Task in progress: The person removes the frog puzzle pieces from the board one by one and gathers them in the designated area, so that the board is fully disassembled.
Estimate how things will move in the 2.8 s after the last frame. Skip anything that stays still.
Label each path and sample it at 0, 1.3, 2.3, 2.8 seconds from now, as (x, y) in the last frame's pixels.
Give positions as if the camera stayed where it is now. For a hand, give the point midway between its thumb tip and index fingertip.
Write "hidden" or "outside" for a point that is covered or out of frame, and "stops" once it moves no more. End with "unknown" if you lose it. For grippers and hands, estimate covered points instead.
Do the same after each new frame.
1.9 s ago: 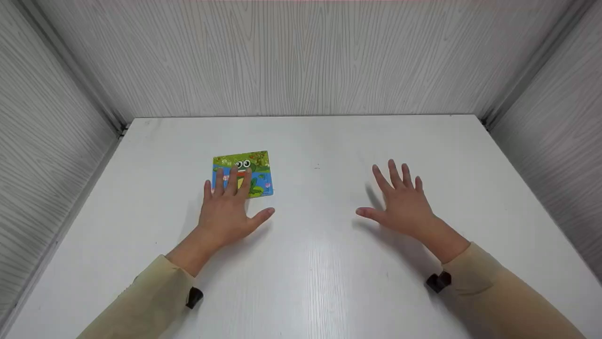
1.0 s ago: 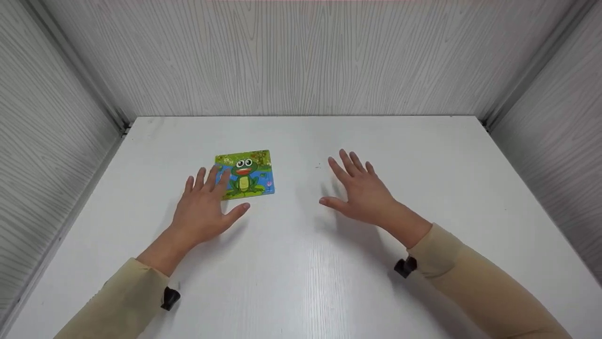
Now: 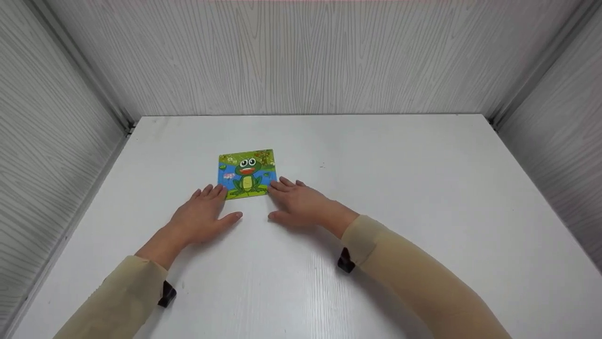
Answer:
frog puzzle board: (247, 174) (293, 192) (319, 213) (327, 221)
green and blue corner puzzle piece: (230, 162) (275, 177) (300, 195) (306, 203)
frog eyes puzzle piece: (247, 161) (293, 177) (319, 196) (326, 203)
green foliage corner puzzle piece: (264, 158) (311, 176) (338, 194) (345, 201)
left hand: (229, 196) (273, 218) (298, 244) (304, 254)
right hand: (265, 195) (313, 218) (344, 246) unknown

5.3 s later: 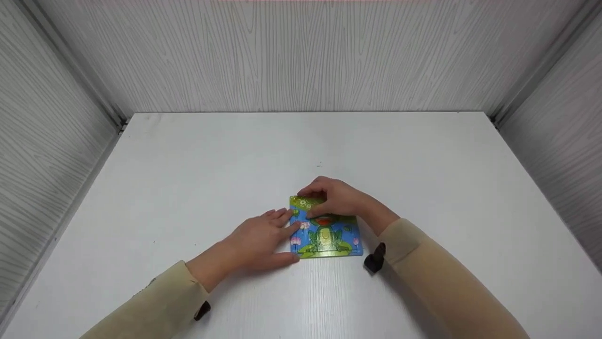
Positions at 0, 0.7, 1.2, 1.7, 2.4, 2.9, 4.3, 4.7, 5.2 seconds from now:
green and blue corner puzzle piece: (303, 206) (302, 206) (303, 206) (303, 206) (303, 205) (303, 205) (303, 207) (308, 193) (347, 167)
right hand: (298, 201) (297, 203) (298, 204) (297, 204) (298, 202) (298, 203) (298, 204) (305, 186) (342, 161)

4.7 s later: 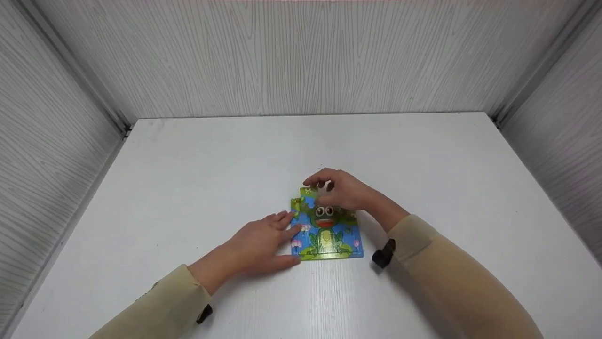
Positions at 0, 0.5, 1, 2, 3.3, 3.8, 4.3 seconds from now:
green and blue corner puzzle piece: (309, 196) (347, 169) (357, 175) stops
right hand: (306, 188) (343, 163) (357, 168) (357, 170) (358, 163) (339, 172) (319, 189)

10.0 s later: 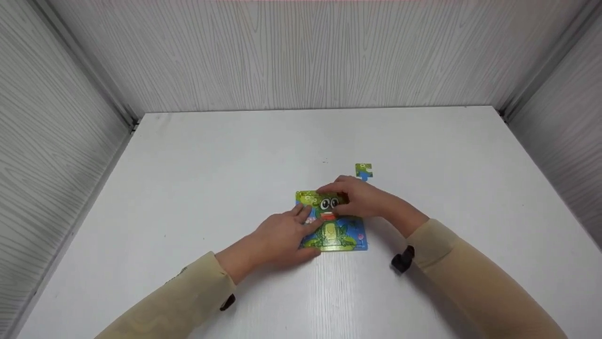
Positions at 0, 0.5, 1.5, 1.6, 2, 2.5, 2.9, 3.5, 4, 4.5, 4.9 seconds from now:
frog eyes puzzle piece: (328, 201) (329, 201) (364, 172) (370, 168) (382, 165) (389, 166) stops
right hand: (320, 198) (322, 196) (363, 167) (368, 164) (383, 159) (391, 161) (391, 164) (390, 164) (391, 163) (379, 163) (354, 181)

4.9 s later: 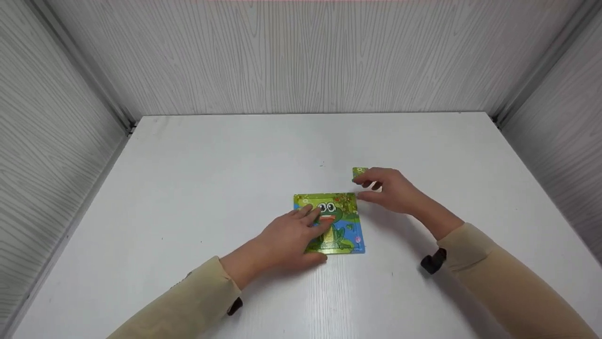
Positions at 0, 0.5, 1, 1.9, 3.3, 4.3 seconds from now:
right hand: (351, 185) (339, 200) (337, 205) (337, 207) stops

